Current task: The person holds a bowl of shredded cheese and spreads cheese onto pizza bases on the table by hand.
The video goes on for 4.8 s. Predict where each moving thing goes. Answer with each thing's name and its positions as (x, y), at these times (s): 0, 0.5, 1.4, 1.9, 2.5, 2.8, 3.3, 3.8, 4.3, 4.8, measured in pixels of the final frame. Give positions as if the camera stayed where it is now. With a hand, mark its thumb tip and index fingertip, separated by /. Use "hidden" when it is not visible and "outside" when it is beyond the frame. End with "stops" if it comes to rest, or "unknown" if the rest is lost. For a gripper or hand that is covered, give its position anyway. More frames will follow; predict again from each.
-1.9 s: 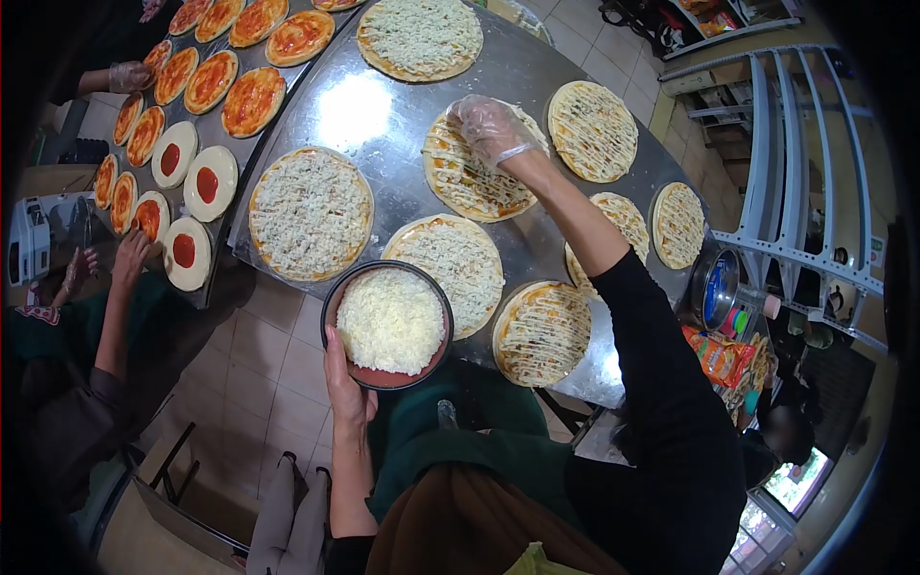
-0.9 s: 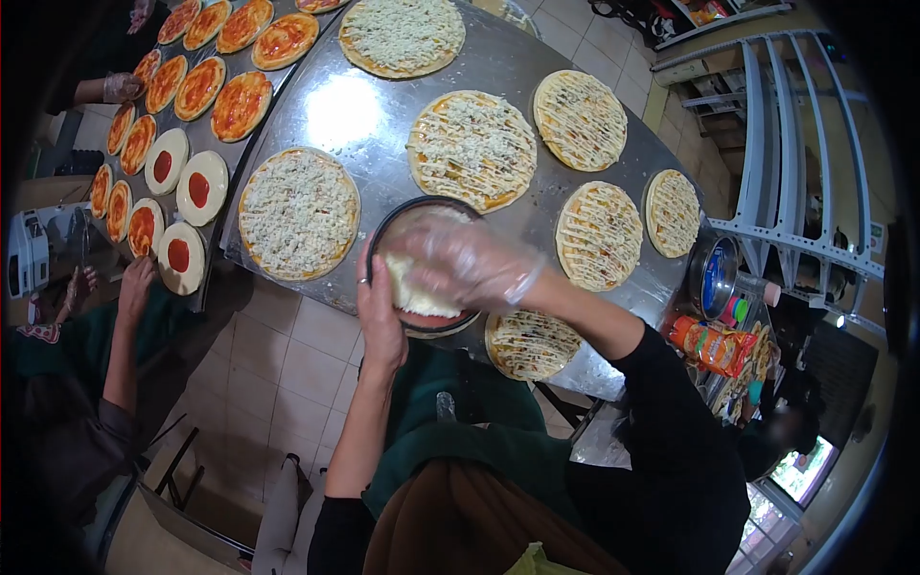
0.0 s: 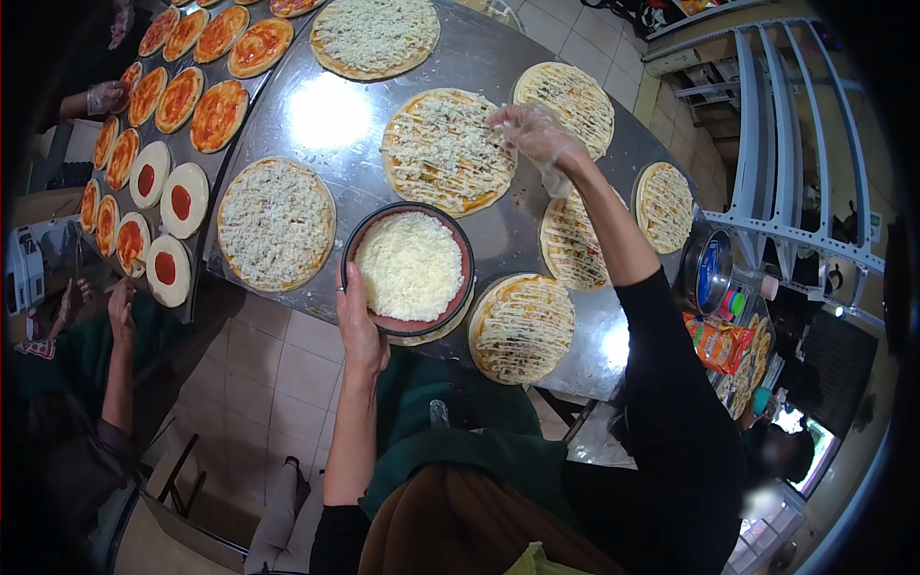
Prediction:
bowl of shredded cheese: (408, 269) (381, 287) (401, 278) (437, 250) (408, 257) (381, 283) (366, 305) (364, 311) (397, 287) (414, 281)
left hand: (350, 267)/(367, 247) (322, 292)/(338, 269) (341, 278)/(354, 255) (384, 239)/(395, 220) (350, 251)/(366, 235) (320, 284)/(340, 263) (304, 310)/(326, 284) (305, 316)/(325, 291) (340, 291)/(346, 262) (355, 279)/(371, 258)
right hand: (495, 134)/(487, 127) (451, 106)/(440, 98) (475, 156)/(473, 152) (424, 275)/(417, 252) (506, 154)/(498, 150) (491, 175)/(486, 169) (496, 170)/(490, 161) (444, 178)/(441, 170) (398, 294)/(390, 270) (402, 304)/(395, 289)

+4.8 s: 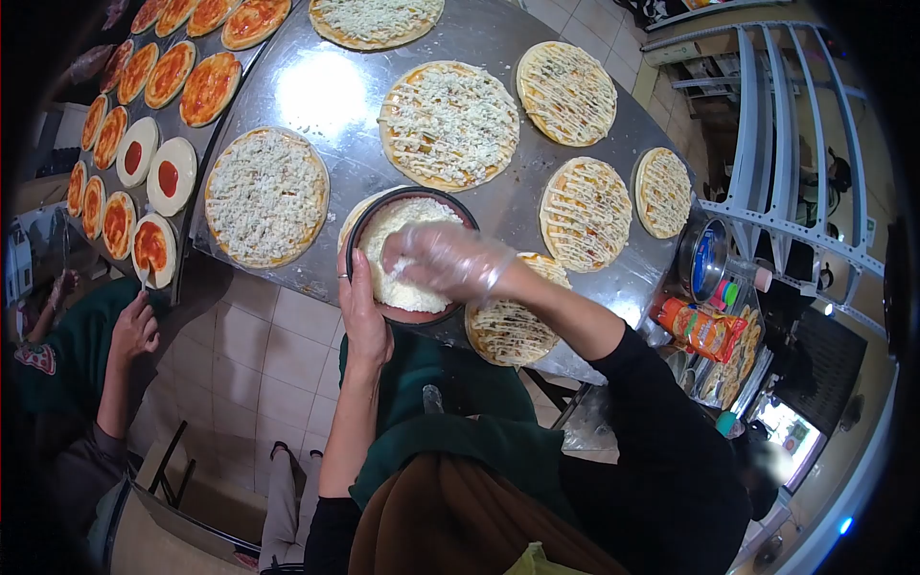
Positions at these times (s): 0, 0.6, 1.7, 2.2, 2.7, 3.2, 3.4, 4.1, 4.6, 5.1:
bowl of shredded cheese: (413, 254) (378, 279) (425, 244) (434, 231) (401, 257) (386, 266) (381, 268) (377, 274) (379, 266) (381, 258)
left hand: (350, 252)/(367, 230) (319, 282)/(336, 260) (366, 248)/(366, 223) (372, 232)/(392, 215) (336, 265)/(355, 240) (320, 276)/(343, 248) (317, 279)/(340, 251) (309, 286)/(330, 259) unknown
right hand: (399, 278)/(392, 263) (431, 143)/(420, 137) (435, 283)/(423, 255) (488, 157)/(476, 153) (479, 125)/(473, 122) (462, 85)/(457, 81) (463, 86)/(457, 86) (460, 62)/(456, 59) (418, 80)/(409, 75) (407, 131)/(384, 128)

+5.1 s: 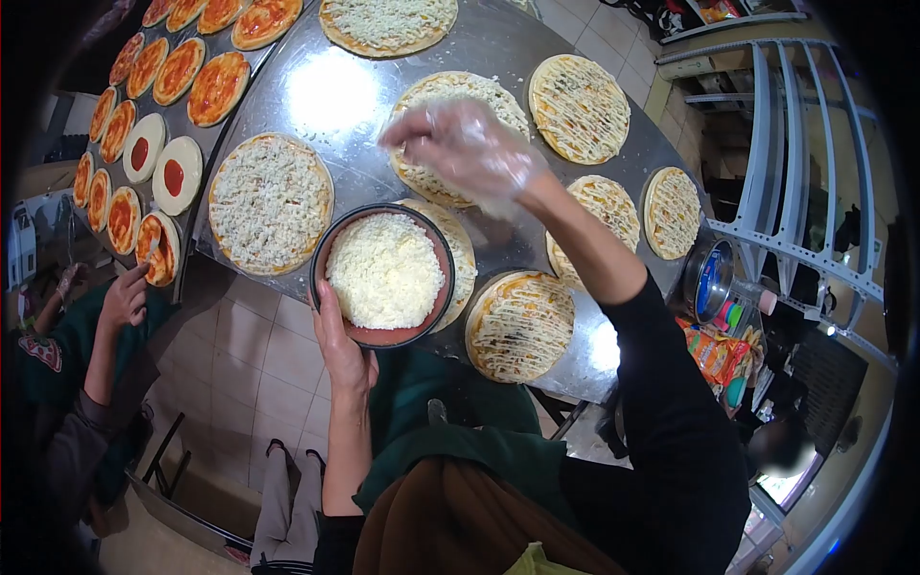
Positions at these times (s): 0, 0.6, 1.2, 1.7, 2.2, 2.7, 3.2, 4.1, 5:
bowl of shredded cheese: (382, 276) (428, 246) (378, 268) (382, 271) (386, 274) (394, 274) (402, 289) (464, 389) (432, 417)
left hand: (320, 282)/(339, 255) (367, 240)/(379, 218) (316, 274)/(336, 249) unknown
right hand: (412, 148)/(389, 144) (409, 277)/(403, 257) (427, 101)/(419, 100) (415, 134)/(399, 126) (472, 162)/(467, 158) (501, 114)/(493, 114) (482, 183)/(471, 171) (448, 414)/(446, 395) (560, 332)/(554, 323)

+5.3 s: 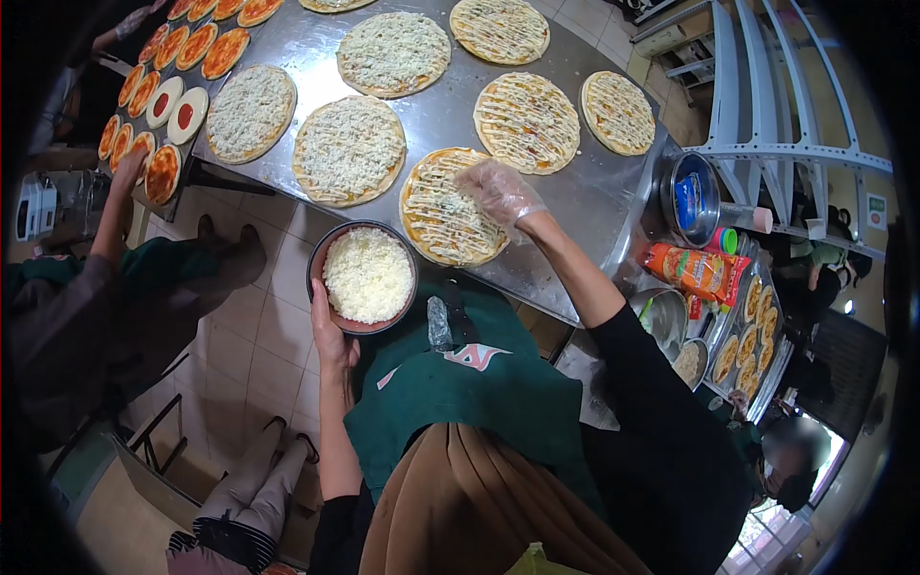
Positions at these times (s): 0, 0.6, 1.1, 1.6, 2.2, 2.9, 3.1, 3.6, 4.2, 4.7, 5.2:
bowl of shredded cheese: (362, 277) (365, 285) (388, 267) (418, 249) (390, 254) (356, 292) (355, 295) (359, 299) (371, 298) (392, 297) (412, 296)
left hand: (313, 279)/(338, 263) (317, 288)/(340, 271) (343, 268)/(352, 249) (372, 243)/(378, 226) (341, 252)/(362, 239) (313, 299)/(334, 284) (312, 302)/(332, 286) (314, 305)/(335, 290) (330, 298)/(347, 286) unknown
right hand: (470, 184)/(465, 182) (444, 185)/(439, 179) (410, 244)/(393, 223) (415, 274)/(412, 256) (487, 205)/(484, 198) (460, 163)/(457, 160) (446, 177)/(437, 173) (429, 199)/(418, 191) (436, 220)/(430, 213) (445, 240)/(437, 231) (464, 224)/(461, 219)

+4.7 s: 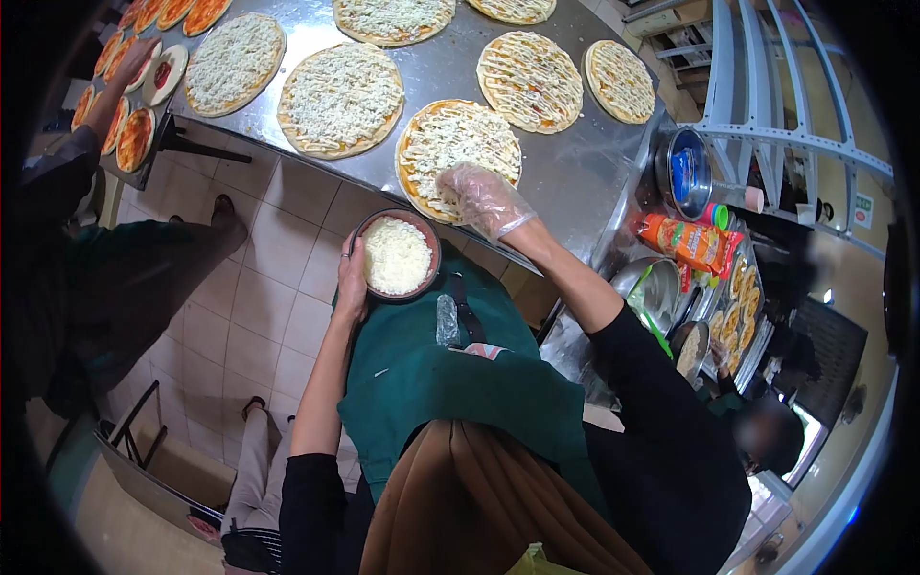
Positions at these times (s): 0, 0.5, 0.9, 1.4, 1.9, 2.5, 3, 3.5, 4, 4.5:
bowl of shredded cheese: (385, 257) (406, 257) (421, 273) (435, 284) (438, 282) (434, 272) (435, 269) (437, 272) (430, 271) (411, 282)
right hand: (448, 194)/(439, 184) (469, 178)/(464, 172) (436, 256)/(439, 249) (420, 291)/(429, 275) (454, 250)/(450, 246) (524, 150)/(517, 141) (517, 192)/(510, 182) (485, 205)/(475, 195) (468, 173)/(462, 169) (493, 153)/(488, 147)

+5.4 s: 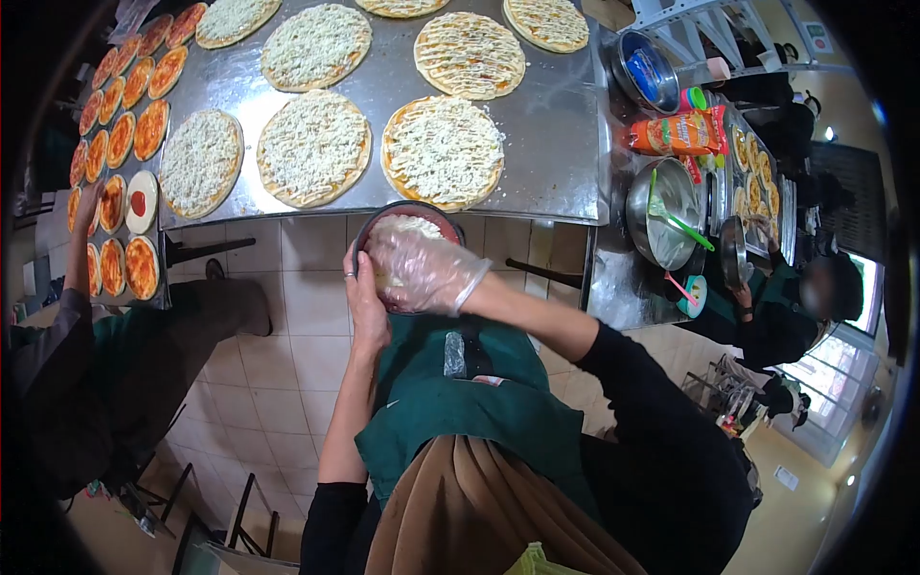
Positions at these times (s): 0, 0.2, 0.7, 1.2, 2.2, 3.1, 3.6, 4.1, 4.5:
bowl of shredded cheese: (408, 257) (409, 262) (419, 245) (398, 264) (383, 283) (406, 264) (401, 271) (393, 280) (393, 279)
left hand: (359, 255)/(368, 238) (361, 253)/(371, 238) (372, 234)/(385, 224) (349, 257)/(368, 246) (336, 281)/(352, 269) (358, 257)/(368, 242) (353, 264)/(369, 252) (346, 278)/(365, 267) (347, 274)/(365, 265)
right hand: (390, 286)/(381, 260) (399, 287)/(394, 268) (450, 174)/(444, 167) (467, 116)/(461, 112) (407, 110)/(403, 104) (388, 288)/(387, 273) (409, 176)/(407, 173) (401, 172)/(395, 168) (425, 148)/(414, 143)

